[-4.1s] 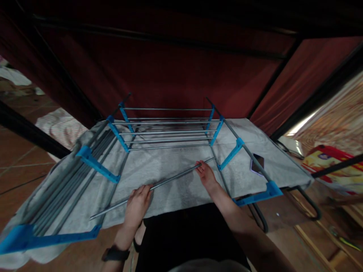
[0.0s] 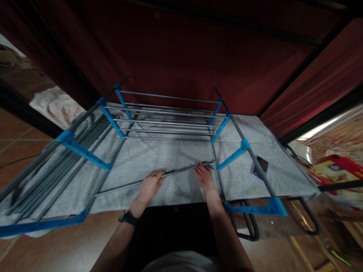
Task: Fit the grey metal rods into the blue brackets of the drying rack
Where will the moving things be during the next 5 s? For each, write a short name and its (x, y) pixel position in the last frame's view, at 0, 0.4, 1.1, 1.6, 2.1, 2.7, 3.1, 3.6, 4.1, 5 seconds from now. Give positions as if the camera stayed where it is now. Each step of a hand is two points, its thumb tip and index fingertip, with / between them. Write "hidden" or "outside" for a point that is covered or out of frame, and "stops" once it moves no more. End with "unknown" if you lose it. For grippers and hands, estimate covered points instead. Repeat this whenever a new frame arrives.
left hand: (163, 178)/(165, 175) (160, 177)/(163, 173) (157, 180)/(159, 176) (150, 180)/(155, 176) (145, 180)/(148, 176) (139, 181)/(141, 177) (140, 181)/(145, 176) (139, 182)/(143, 178) (141, 182)/(146, 177) (145, 184)/(148, 180)
right hand: (200, 166)/(202, 166) (202, 165)/(205, 169) (202, 165)/(204, 167) (201, 167)/(203, 168) (201, 169)/(203, 167) (204, 170)/(207, 170) (208, 170)/(210, 173) (207, 169)/(210, 173) (206, 170)/(208, 172) (202, 165)/(205, 167)

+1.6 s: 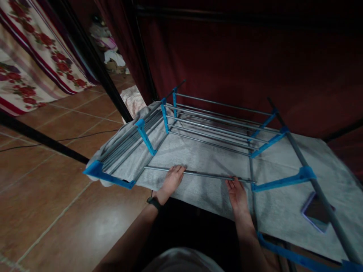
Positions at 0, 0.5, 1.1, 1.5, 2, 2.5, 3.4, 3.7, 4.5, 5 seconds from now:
grey metal rod: (196, 174) (191, 171) (188, 171) (191, 172) (190, 172) (191, 173) (192, 174) (195, 174) (201, 167) (201, 163)
left hand: (182, 174)/(186, 171) (178, 172)/(181, 169) (174, 171)/(175, 169) (174, 172)/(179, 168) (173, 172)/(177, 170) (175, 173)/(179, 170) (178, 176)/(180, 173) (182, 177)/(184, 174) (180, 167)/(187, 164) (177, 163)/(183, 163)
right hand: (234, 179)/(236, 181) (233, 180)/(236, 180) (237, 183)/(240, 184) (241, 185)/(243, 189) (241, 183)/(243, 189) (239, 184)/(241, 187) (236, 178)/(239, 181) (230, 174)/(232, 175) (231, 174)/(231, 174) (231, 173)/(231, 173)

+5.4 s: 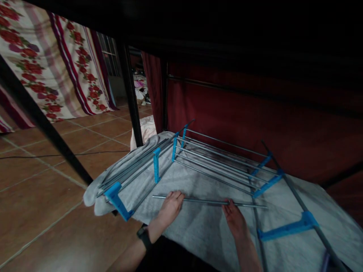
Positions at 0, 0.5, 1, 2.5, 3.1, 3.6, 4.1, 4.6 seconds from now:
grey metal rod: (205, 202) (195, 194) (200, 160) (205, 196) (208, 196) (211, 196) (208, 189) (202, 184)
left hand: (181, 200)/(185, 201) (201, 206)/(202, 197) (208, 172)/(211, 171) (203, 198)/(205, 197) (207, 199)/(209, 198) (208, 197)/(209, 197) (204, 189)/(204, 190) (200, 186)/(201, 187)
right hand: (232, 203)/(231, 203) (228, 196)/(228, 196) (218, 196)/(214, 198) (248, 194)/(247, 197) (246, 199)/(247, 201) (245, 203)/(246, 205) (244, 204)/(245, 205) (236, 209)/(239, 209)

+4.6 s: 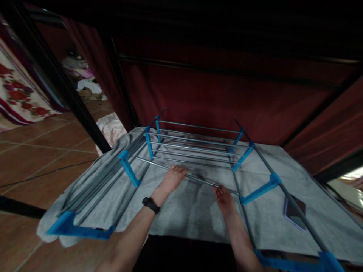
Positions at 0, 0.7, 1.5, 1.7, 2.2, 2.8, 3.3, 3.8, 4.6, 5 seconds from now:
grey metal rod: (185, 175) (191, 186) (196, 201) (192, 206) (182, 199) (186, 197) (184, 188) (177, 179) (199, 184) (201, 186)
left hand: (184, 177)/(185, 177) (186, 187)/(187, 187) (189, 204)/(190, 203) (185, 210)/(188, 206) (176, 203)/(178, 202) (183, 200)/(186, 199) (191, 203)/(193, 198) (178, 180)/(181, 177) (198, 187)/(200, 182) (201, 188)/(203, 187)
right hand: (220, 187)/(222, 186) (228, 202)/(230, 202) (237, 210)/(239, 208) (234, 207)/(235, 206) (221, 194)/(220, 192) (213, 190)/(213, 188) (212, 186)/(212, 187) (208, 188)/(203, 191) (225, 183)/(225, 180) (230, 179)/(230, 177)

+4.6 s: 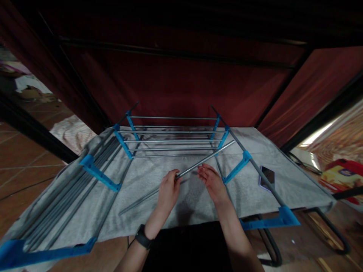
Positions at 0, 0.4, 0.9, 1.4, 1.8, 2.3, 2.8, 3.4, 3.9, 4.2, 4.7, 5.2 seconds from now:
grey metal rod: (180, 175) (183, 177) (177, 180) (177, 179) (178, 181) (178, 179) (177, 180) (175, 179) (172, 176) stops
left hand: (180, 178)/(181, 174) (184, 179)/(186, 177) (176, 184)/(178, 179) (169, 184)/(171, 182) (166, 185)/(169, 183) (164, 182)/(167, 181) (166, 182)/(166, 181) (166, 181)/(167, 181) (166, 179)/(166, 179) stops
right hand: (204, 169)/(204, 167) (208, 164)/(209, 163) (207, 166)/(209, 168) (207, 172)/(211, 173) (207, 175)/(210, 175) (207, 175)/(209, 176) (209, 177)/(210, 177) (210, 176)/(209, 175) (207, 174)/(209, 174) (208, 173)/(211, 173) stops

